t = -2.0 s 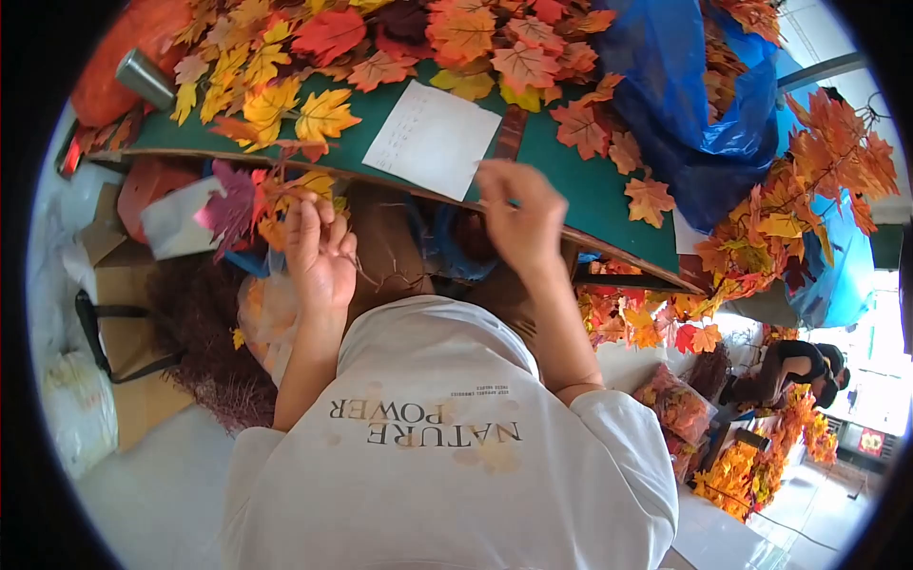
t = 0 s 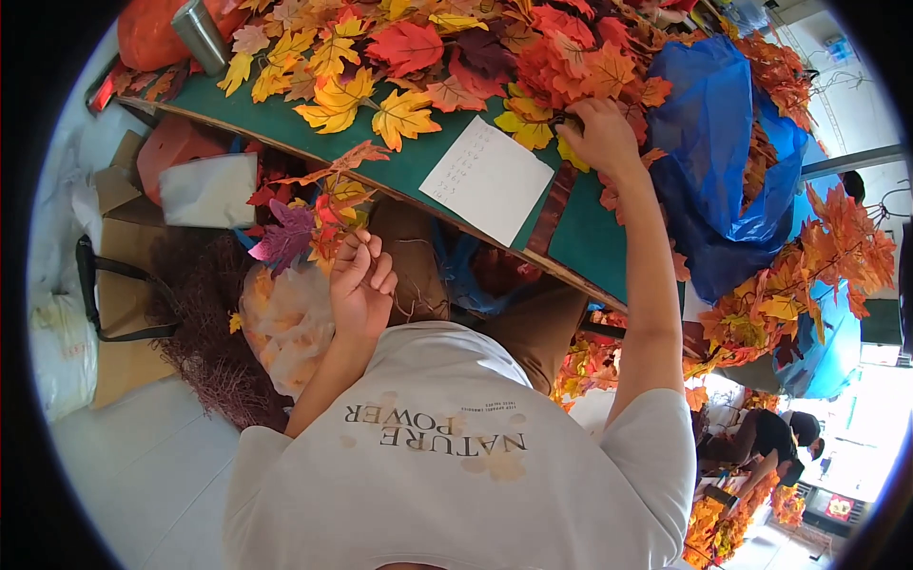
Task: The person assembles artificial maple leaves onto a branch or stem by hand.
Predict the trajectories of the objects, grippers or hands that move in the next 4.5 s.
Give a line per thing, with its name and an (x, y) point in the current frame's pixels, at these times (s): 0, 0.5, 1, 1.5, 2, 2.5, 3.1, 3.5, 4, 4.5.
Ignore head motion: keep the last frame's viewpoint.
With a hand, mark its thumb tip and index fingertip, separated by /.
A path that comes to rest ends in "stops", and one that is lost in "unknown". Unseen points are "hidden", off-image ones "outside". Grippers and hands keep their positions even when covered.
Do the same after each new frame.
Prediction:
brown branch with maple leaves: (325, 221) (331, 219) (356, 225) (360, 228) (369, 221) (362, 228) stops
yellow maple leaf sprig: hidden hidden (604, 177) (628, 130) (483, 195) stops
left hand: (362, 245)/(366, 237) (371, 250)/(374, 242) (411, 255)/(416, 246) (412, 253)/(417, 240) (460, 239)/(457, 214) (467, 243)/(463, 219) (470, 243)/(463, 220) (469, 243)/(462, 220) (469, 245)/(458, 224) (456, 235)/(452, 219)
right hand: (574, 126)/(576, 108) (591, 137)/(586, 117) (615, 160)/(606, 145) (668, 142)/(663, 121) (485, 232)/(480, 231) (492, 227)/(492, 220) (491, 229)/(488, 226) (496, 228)/(486, 228) (494, 228)/(481, 228) (475, 231)/(473, 233)

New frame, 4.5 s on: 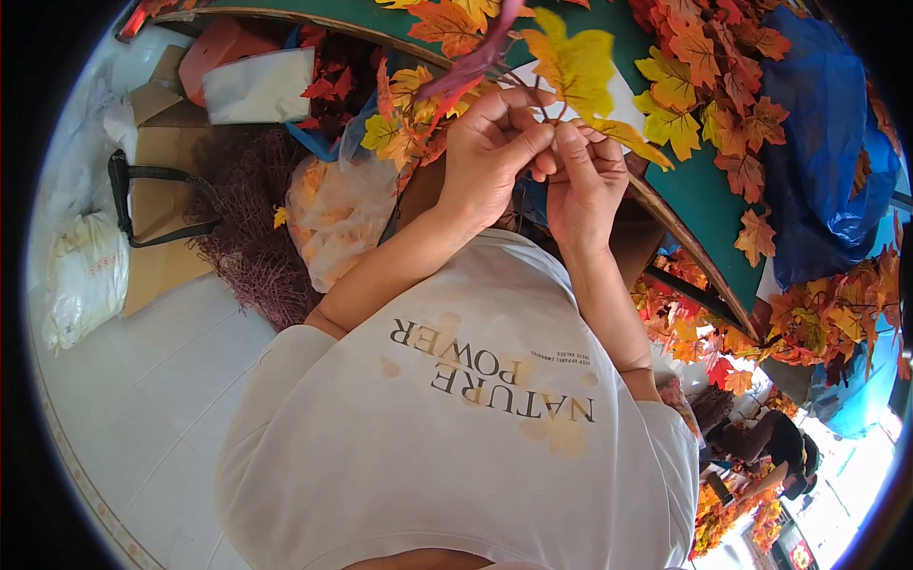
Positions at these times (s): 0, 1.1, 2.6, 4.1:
brown branch with maple leaves: (425, 107) (371, 109) (422, 101) (421, 116)
yellow maple leaf sprig: (592, 93) (388, 41) (375, 92) (468, 55)
left hand: (549, 128)/(546, 109) (462, 134)/(465, 119) (468, 149)/(478, 147) (591, 142)/(585, 121)
right hand: (572, 129)/(569, 131) (489, 156)/(469, 118) unknown

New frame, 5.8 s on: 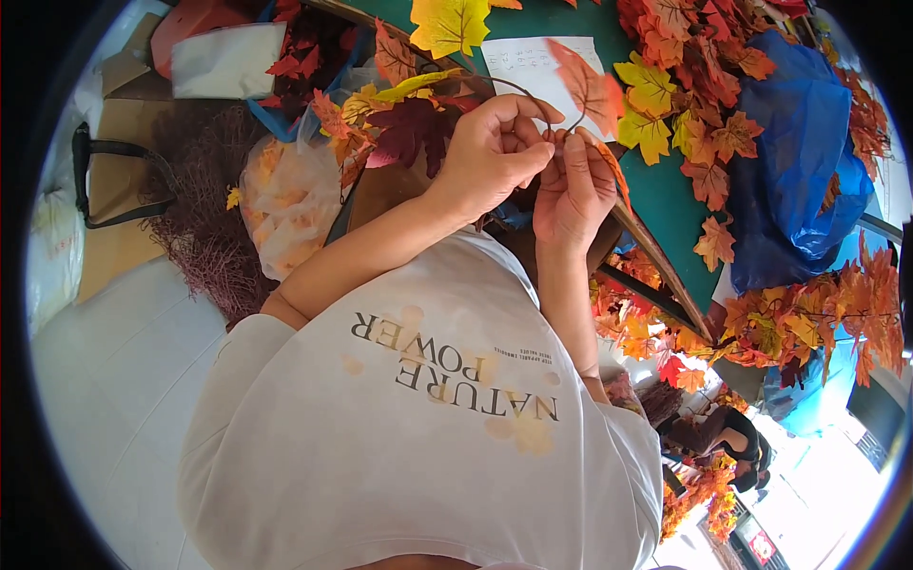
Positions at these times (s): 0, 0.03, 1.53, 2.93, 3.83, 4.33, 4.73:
brown branch with maple leaves: (414, 107) (414, 107) (356, 91) (424, 84) stops
yellow maple leaf sprig: (435, 50) (436, 50) (314, 56) outside (426, 43) stops
salmon and orange maple leaf sprig: (592, 114) (597, 115) (404, 89) (477, 40) (487, 40) (481, 41) (490, 36)
left hand: (552, 148)/(556, 124) (552, 147)/(556, 123) (408, 189)/(434, 170) (533, 126)/(539, 91) (548, 138)/(551, 97) (542, 140)/(546, 104) (548, 142)/(556, 105)
right hand: (579, 141)/(580, 129) (579, 141)/(579, 129) (507, 73)/(506, 79) (576, 127)/(570, 130) (577, 127)/(557, 128) (566, 131)/(556, 137) (565, 139)/(555, 139)

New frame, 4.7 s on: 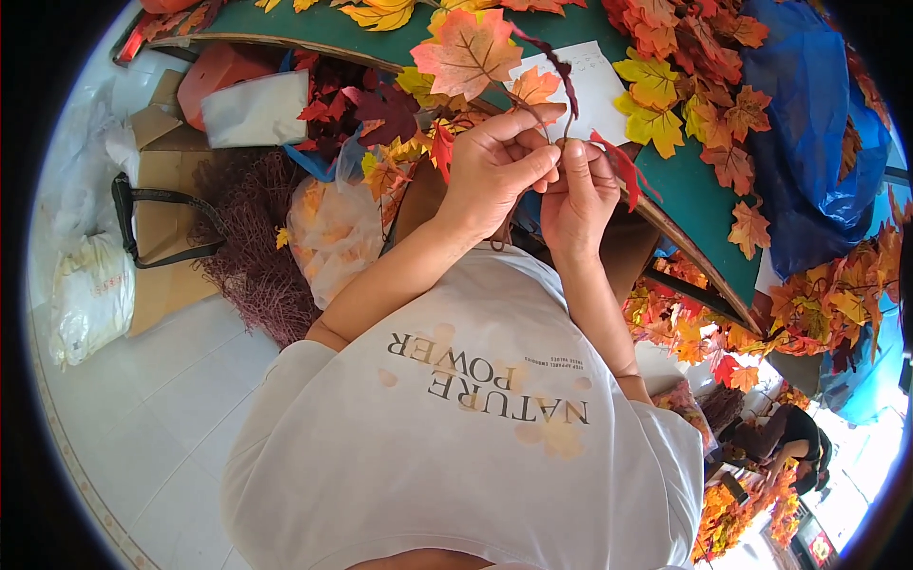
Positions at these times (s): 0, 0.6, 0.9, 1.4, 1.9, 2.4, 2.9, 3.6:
brown branch with maple leaves: (431, 117) (408, 113) (394, 100) (394, 120) (416, 132) (408, 137) (430, 131) (442, 130)
yellow maple leaf sprig: (424, 83) (420, 54) (418, 39) (384, 76) hidden hidden hidden hidden
salmon and orange maple leaf sprig: (482, 61) (425, 66) (369, 54) (350, 71) (451, 134) (421, 133) (448, 135) (459, 138)
purple and red maple leaf sprig: (582, 117) (531, 95) (446, 68) (350, 160) (391, 111) (413, 76) (410, 82) (424, 89)
left hand: (555, 152)/(558, 115) (519, 131)/(521, 116) (449, 110)/(453, 98) (376, 158)/(378, 141) (422, 182)/(434, 166) (437, 170)/(441, 148) (425, 174)/(432, 149) (432, 178)/(442, 157)
right hand: (574, 146)/(565, 148) (536, 140)/(528, 127) (485, 169)/(483, 145) (677, 190)/(685, 175) (760, 202)/(761, 194) (767, 198)/(771, 192) (776, 203)/(777, 195) (767, 221)/(767, 214)

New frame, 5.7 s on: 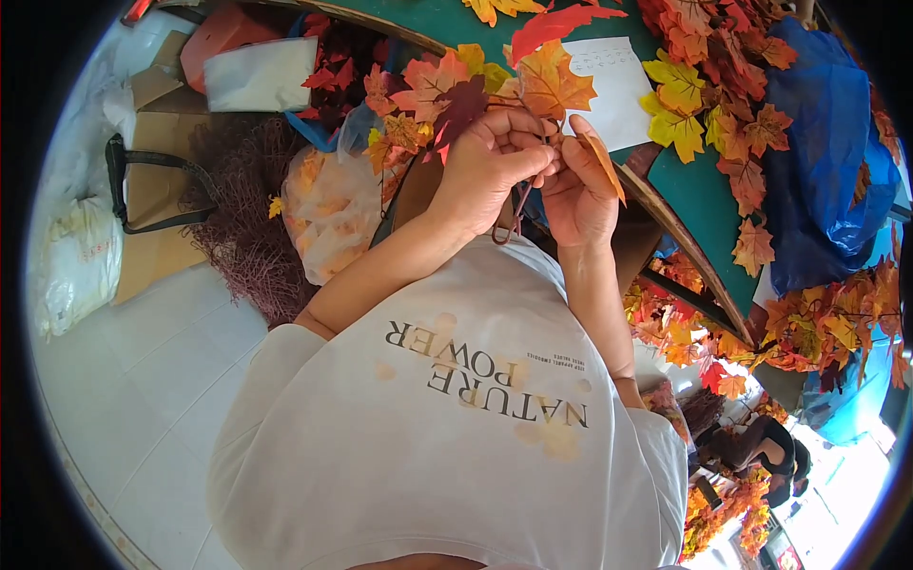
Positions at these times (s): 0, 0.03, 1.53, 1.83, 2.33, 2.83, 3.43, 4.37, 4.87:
brown branch with maple leaves: (449, 103) (449, 103) (374, 76) (394, 98) (393, 97) (413, 82) (396, 75) (396, 72) (398, 65)
yellow maple leaf sprig: (482, 67) (482, 67) hidden (371, 59) (367, 81) (364, 102) (362, 95) (357, 85) (361, 96)
purple and red maple leaf sprig: (506, 68) (506, 69) (304, 60) (323, 95) (327, 83) (339, 42) (331, 40) (338, 24) (362, 20)
light orange maple leaf sprig: (571, 107) (570, 107) (401, 43) (407, 62) (412, 56) (434, 44) (388, 50) (424, 43) (428, 10)
orange maple leaf sprig: hidden hidden hidden hidden hidden hidden (748, 72) outside (550, 47)
left hand: (547, 152)/(543, 137) (547, 151)/(544, 137) (403, 84)/(404, 76) (458, 128)/(481, 119) (462, 127)/(465, 98) (473, 146)/(450, 99) (430, 132)/(431, 118) (439, 146)/(449, 118) (492, 109)/(499, 74)
right hand: (574, 144)/(571, 120) (574, 144)/(571, 120) (512, 137)/(487, 168) (508, 145)/(473, 136) (487, 174)/(483, 145) (493, 183)/(480, 151) (745, 92)/(743, 74) (774, 26)/(779, 19) (558, 91)/(546, 86)

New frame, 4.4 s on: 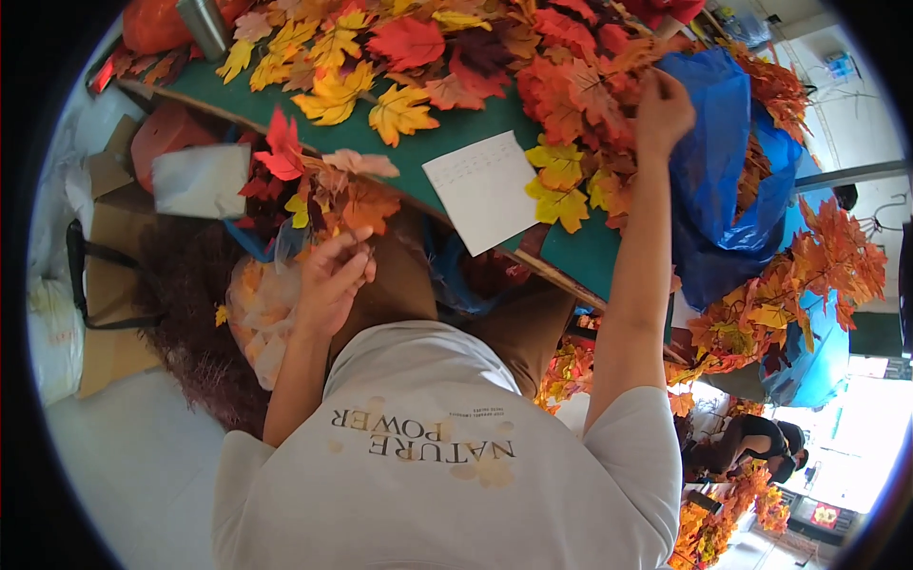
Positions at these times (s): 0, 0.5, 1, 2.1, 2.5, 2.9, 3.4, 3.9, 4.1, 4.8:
brown branch with maple leaves: (328, 192) (330, 191) (332, 204) (341, 203) (342, 204) (343, 204) (344, 202) (343, 204) (340, 203) (303, 199)
yellow maple leaf sprig: (298, 205) (303, 219) (305, 224) (311, 225) (312, 225) (314, 224) (313, 223) (312, 223) (313, 223) hidden
purple and red maple leaf sprig: (281, 148) (301, 151) (307, 168) (318, 170) (321, 171) (323, 171) (326, 169) (323, 171) (317, 173) (238, 187)
light orange maple leaf sprig: (349, 165) (351, 141) (355, 150) (366, 153) (368, 155) (369, 155) (372, 153) (368, 158) (361, 159) (276, 180)
orange maple leaf sprig: (631, 60) (448, 161) (443, 178) (459, 187) (460, 187) (460, 187) (454, 187) (445, 194) (449, 197) (358, 168)
left hand: (368, 256)/(373, 230) (405, 224)/(409, 191) (416, 228)/(418, 195) (429, 228)/(430, 198) (432, 229)/(434, 199) (432, 229)/(434, 200) (430, 235)/(428, 200) (426, 240)/(425, 220) (422, 240)/(419, 224) (354, 222)/(347, 203)
right hand: (651, 79)/(655, 70) (458, 198)/(448, 195) (445, 209)/(432, 213) (459, 211)/(443, 213) (459, 212)/(446, 211) (460, 213)/(445, 214) (450, 220)/(442, 228) (440, 227)/(437, 234) (442, 229)/(436, 237) (398, 257)/(397, 234)

